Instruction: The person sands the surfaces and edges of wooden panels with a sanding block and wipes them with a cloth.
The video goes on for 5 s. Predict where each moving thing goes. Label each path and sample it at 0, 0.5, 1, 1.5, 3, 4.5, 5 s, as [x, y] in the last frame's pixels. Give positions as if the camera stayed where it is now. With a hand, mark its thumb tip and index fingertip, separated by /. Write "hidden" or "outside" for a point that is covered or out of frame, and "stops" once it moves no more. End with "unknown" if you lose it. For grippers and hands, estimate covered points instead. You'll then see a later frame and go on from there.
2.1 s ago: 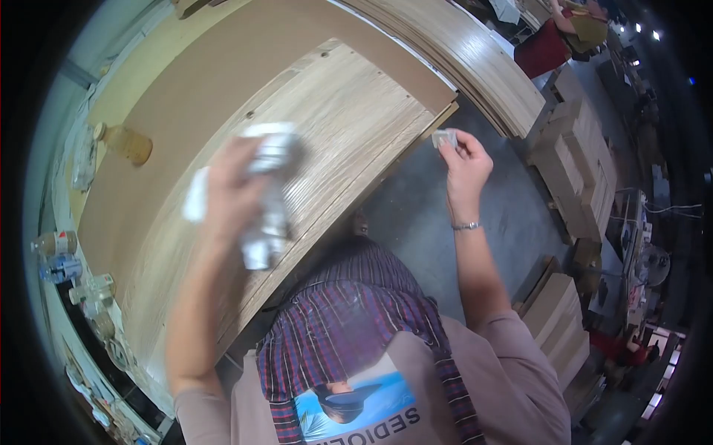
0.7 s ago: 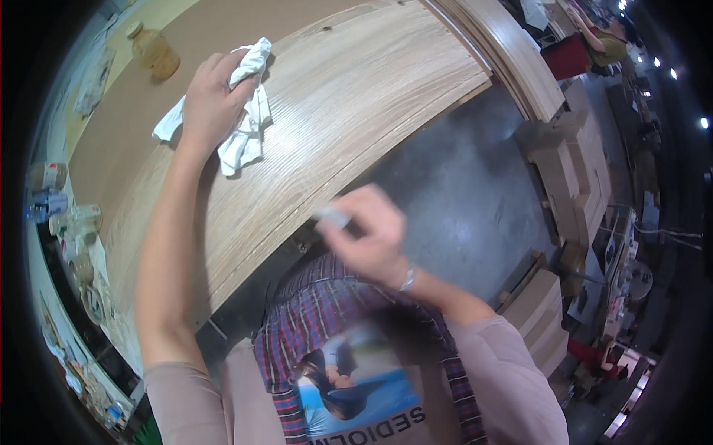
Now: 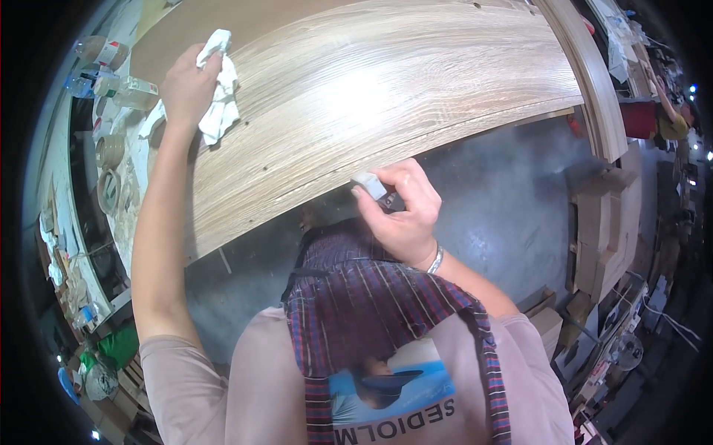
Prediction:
white cloth: [216, 91] [252, 87] [249, 86] [276, 166] [216, 257] [464, 78] [445, 81]
small grey sanding block: [370, 185] [231, 251] [184, 284] [443, 283] [550, 92] [441, 28] [421, 41]
left hand: [219, 52]/[213, 50] [240, 43]/[237, 41] [233, 44]/[233, 37] [302, 207]/[344, 186] [217, 271]/[203, 251] [450, 38]/[438, 31] [429, 51]/[417, 39]
right hand: [361, 188]/[372, 174] [231, 253]/[232, 245] [192, 292]/[185, 280] [442, 278]/[448, 277] [544, 98]/[555, 86] [572, 70]/[584, 58] [568, 65]/[575, 49]

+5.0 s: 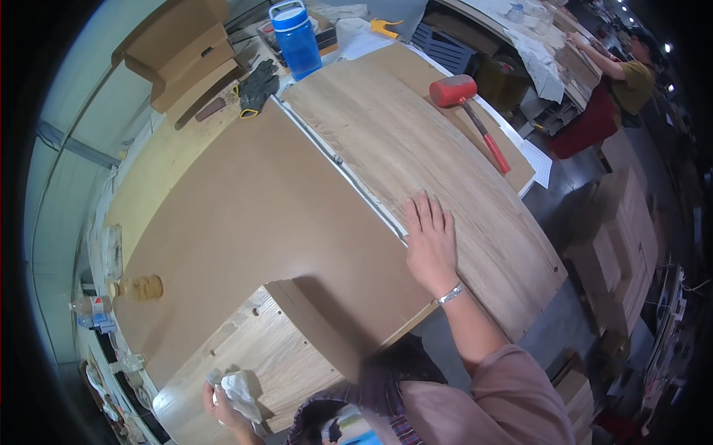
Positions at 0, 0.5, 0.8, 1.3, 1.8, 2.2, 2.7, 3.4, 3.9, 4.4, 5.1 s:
white cloth: [241, 396] [251, 401] [257, 437] outside outside outside outside outside outside outside outside
small grey sanding block: [214, 377] [222, 391] [248, 430] outside outside outside outside outside outside outside [177, 390]
wooden panel with one rounded corner: [251, 367] [251, 367] [251, 367] [251, 367] [251, 367] [251, 367] [238, 356] [199, 338] [241, 326] [296, 344] [296, 344]
left hand: [219, 386]/[214, 373] [224, 397]/[217, 385] [256, 440]/[242, 428] outside outside outside outside outside outside outside outside
right hand: [410, 238]/[414, 201] [308, 310]/[289, 271] [310, 408]/[263, 391] [257, 420]/[228, 414] [262, 417]/[233, 413] [267, 424]/[231, 419] [261, 418]/[238, 417] [151, 391]/[156, 386] [177, 360]/[185, 344] outside/[189, 444] [175, 390]/[173, 385]

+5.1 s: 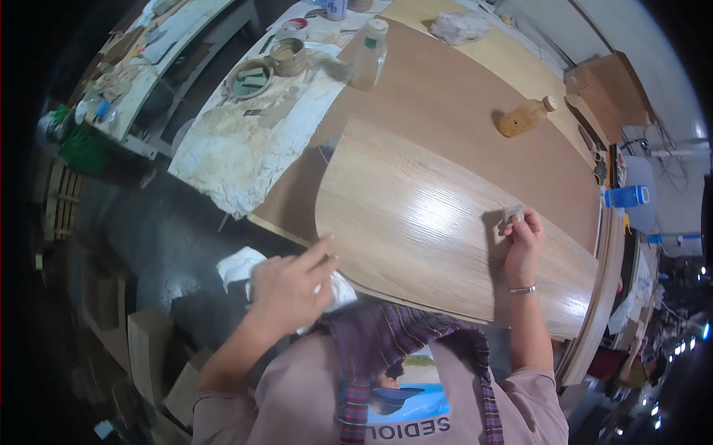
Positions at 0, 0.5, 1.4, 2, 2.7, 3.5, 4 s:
white cloth: [267, 280] [308, 243] [271, 220] [334, 199] [505, 236] [520, 235] [515, 234]
small grey sanding block: [513, 216] [361, 111] [525, 201] [575, 239] [583, 248] [601, 260] [599, 257]
left hand: [326, 283]/[334, 264] [311, 243]/[319, 228] [265, 207]/[273, 194] [324, 188]/[335, 171] [510, 238]/[519, 217] [521, 235]/[531, 214] [517, 233]/[526, 211]
right hand: [516, 215]/[515, 208] [355, 116]/[368, 116] [517, 195]/[522, 204] [569, 232]/[570, 240] [581, 249]/[583, 251] [599, 260]/[601, 262] [597, 259]/[598, 256]

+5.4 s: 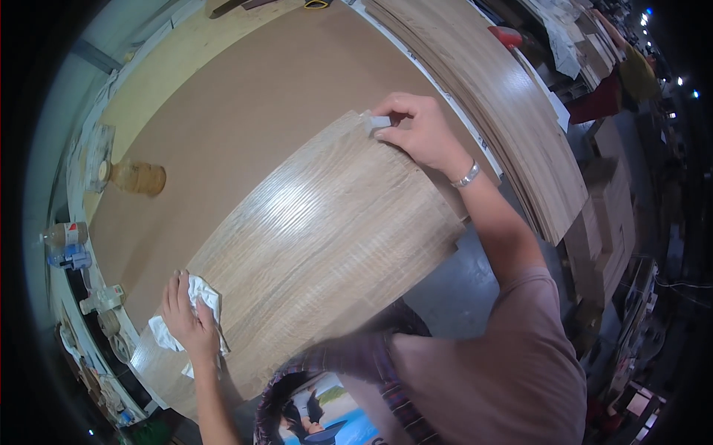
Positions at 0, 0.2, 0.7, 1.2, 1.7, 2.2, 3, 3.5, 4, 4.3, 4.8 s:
white cloth: [194, 318] [195, 317] [198, 318] [200, 317] [201, 317] [200, 314] [199, 314] [202, 310] [210, 339] [207, 338] [235, 292]
small grey sanding block: [379, 125] [362, 100] [439, 143] [415, 131] [442, 183] [464, 259] [472, 248] [479, 241] [293, 356] [141, 373] [142, 348]
left hand: [198, 300]/[184, 274] [198, 299]/[184, 273] [202, 301]/[188, 274] [206, 302]/[192, 277] [207, 298]/[193, 274] [202, 295]/[190, 272] [199, 293]/[188, 270] [202, 288]/[192, 266] [290, 370]/[278, 358] [151, 381]/[142, 376] [143, 351]/[139, 347]
right hand: [375, 130]/[371, 118] [364, 109]/[363, 99] [439, 148]/[437, 137] [414, 133]/[411, 125] [441, 189]/[439, 176] [462, 257]/[473, 249] [469, 251]/[478, 244] [485, 245]/[487, 235] [297, 352]/[287, 344] [236, 336]/[209, 318] [251, 292]/[227, 272]

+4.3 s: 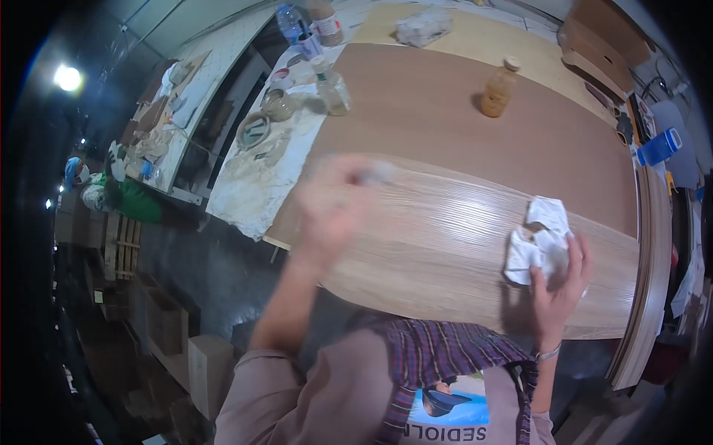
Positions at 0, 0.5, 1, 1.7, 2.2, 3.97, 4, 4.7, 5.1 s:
white cloth: [539, 243] [550, 239] [554, 243] [555, 242] [493, 231] [493, 228] [493, 228] [493, 228] [506, 238]
small grey sanding block: [379, 174] [268, 158] [272, 159] [259, 155] [361, 160] [259, 165] [261, 164] [465, 276] [562, 339]
left hand: [373, 191]/[373, 175] [265, 161]/[265, 154] [268, 162]/[267, 155] [256, 154]/[258, 151] [346, 155]/[362, 151] [257, 166]/[258, 161] [257, 167]/[258, 161] [445, 272]/[458, 255] [497, 285]/[542, 251]
right hand: [540, 263]/[570, 236] [534, 248]/[546, 223] [537, 252]/[548, 225] [534, 246]/[545, 221] [477, 243]/[497, 218] [518, 283]/[542, 256] [518, 283]/[542, 255] [458, 293]/[482, 260] [556, 340]/[565, 335]

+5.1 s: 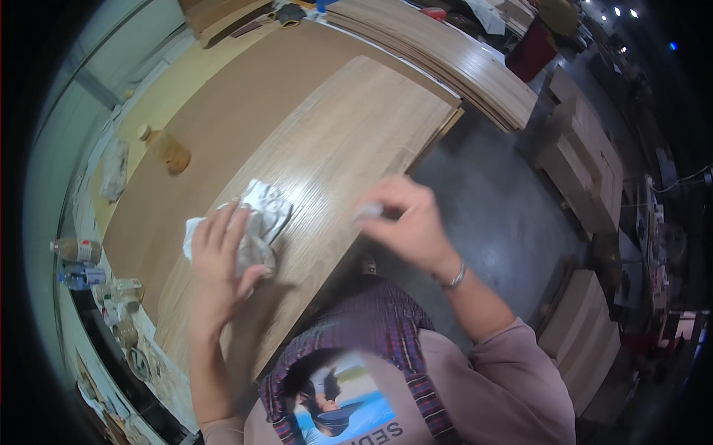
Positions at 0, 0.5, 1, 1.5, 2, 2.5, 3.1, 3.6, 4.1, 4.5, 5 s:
white cloth: [247, 228] [234, 236] [232, 238] [233, 237] [234, 237] [238, 236] [167, 306] [189, 285] [192, 284] [189, 288] [165, 292]
small grey sanding block: [367, 212] [461, 114] [458, 112] [453, 110] [455, 109] [394, 202] [393, 197] [263, 384] [250, 394] [242, 399] [191, 373]
wooden panel with one rounded corner: [301, 200] [301, 200] [301, 200] [301, 200] [301, 200] [301, 200] [301, 222] [291, 256] [293, 245] [293, 240] [277, 244]
left hand: [267, 267]/[247, 213] [250, 242]/[234, 203] [250, 240]/[233, 205] [250, 240]/[234, 204] [251, 240]/[233, 205] [253, 237]/[235, 203] [168, 309]/[153, 288] [183, 293]/[165, 273] [185, 293]/[165, 272] [174, 298]/[158, 277] [143, 309]/[147, 296]
right hand: [363, 220]/[363, 207] [455, 116]/[458, 108] [451, 115]/[456, 108] [447, 114]/[452, 106] [450, 111]/[456, 104] [388, 206]/[391, 194] [388, 201]/[393, 189] [263, 381]/[255, 376] [255, 392]/[243, 389] [250, 395]/[232, 395] [196, 373]/[186, 372]

